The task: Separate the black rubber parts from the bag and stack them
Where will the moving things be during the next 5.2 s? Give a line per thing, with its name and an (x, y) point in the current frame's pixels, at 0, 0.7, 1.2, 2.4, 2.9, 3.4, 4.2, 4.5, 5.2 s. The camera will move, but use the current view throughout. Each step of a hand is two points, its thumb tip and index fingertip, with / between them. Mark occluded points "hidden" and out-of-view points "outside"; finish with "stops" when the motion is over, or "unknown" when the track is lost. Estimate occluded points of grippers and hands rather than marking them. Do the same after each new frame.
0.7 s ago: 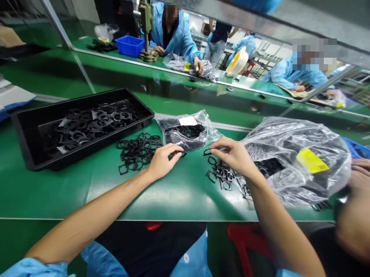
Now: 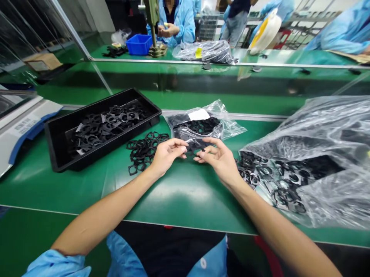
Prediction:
black rubber gasket: (188, 149) (191, 153) (192, 154) (191, 151) (191, 151) (192, 152) (191, 151) (192, 153) (193, 156)
black ring-shaped frame: (200, 153) (193, 153) (193, 155) (193, 151) (192, 151) (194, 152) (193, 152) (193, 154) (194, 156)
left hand: (189, 146)/(187, 146) (190, 150)/(189, 148) (188, 152)/(188, 151) (189, 152)/(188, 151) (189, 152)/(186, 148) (192, 153)/(187, 153) (187, 150)/(190, 149) (190, 153)/(188, 154) (193, 155)/(190, 153)
right hand: (197, 152)/(202, 143) (196, 150)/(195, 147) (195, 153)/(193, 149) (194, 154)/(193, 148) (194, 154)/(192, 148) (194, 154)/(196, 151) (195, 154)/(196, 150) (197, 154)/(198, 155) (194, 155)/(200, 157)

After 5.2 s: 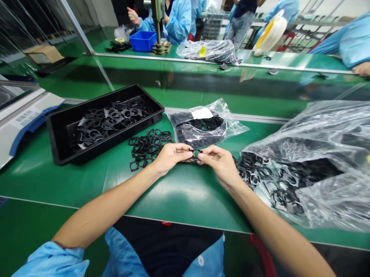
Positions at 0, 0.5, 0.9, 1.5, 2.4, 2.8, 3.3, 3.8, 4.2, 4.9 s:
left hand: (196, 153)/(193, 151) (197, 162)/(193, 156) (198, 153)/(192, 150) (198, 152)/(192, 150) (197, 154)/(193, 151) (197, 158)/(194, 148) (196, 153)/(190, 150) (197, 155)/(190, 150) (197, 154)/(190, 149) (195, 152)/(191, 149)
right hand: (197, 153)/(203, 155) (199, 157)/(203, 158) (200, 150)/(205, 152) (199, 151)/(203, 151) (199, 151)/(203, 151) (198, 153)/(195, 152) (196, 153)/(198, 152) stops

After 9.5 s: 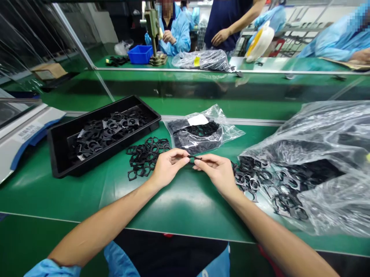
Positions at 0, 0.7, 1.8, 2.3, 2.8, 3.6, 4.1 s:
black ring-shaped frame: (193, 158) (192, 159) (192, 157) (192, 158) (192, 158) (202, 152) (229, 156)
left hand: (191, 158)/(188, 156) (191, 156)/(187, 155) (190, 156)/(187, 155) (189, 153)/(188, 152) (192, 158)/(189, 154) (184, 156)/(186, 153) (155, 133)/(160, 134)
right hand: (192, 160)/(195, 160) (194, 159)/(196, 158) (196, 156)/(196, 154) (196, 155)/(196, 151) (195, 157)/(195, 153) (209, 156)/(203, 153) (226, 156)/(221, 152)

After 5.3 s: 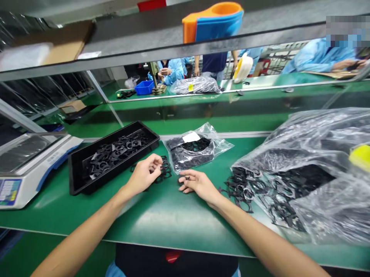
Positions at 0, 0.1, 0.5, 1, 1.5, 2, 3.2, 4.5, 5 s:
black rubber gasket: (161, 166) (171, 167) (181, 172) (181, 173) (180, 172) (180, 172) (180, 172) (181, 174) (183, 174)
black ring-shaped frame: (184, 181) (184, 179) (185, 174) (183, 173) (182, 173) (182, 173) (181, 173) (182, 174) (184, 174)
left hand: (160, 167)/(162, 166) (167, 163)/(173, 160) (179, 171)/(181, 169) (178, 171)/(179, 170) (178, 170)/(178, 170) (177, 170)/(176, 169) (178, 172)/(176, 173) (178, 173)/(177, 175) (180, 174)/(178, 176)
right hand: (180, 181)/(179, 174) (182, 180)/(180, 173) (185, 172)/(183, 171) (183, 171)/(182, 169) (180, 174)/(181, 170) (181, 176)/(181, 170) (180, 174)/(183, 172) (182, 173)/(189, 174) (184, 171)/(190, 171)

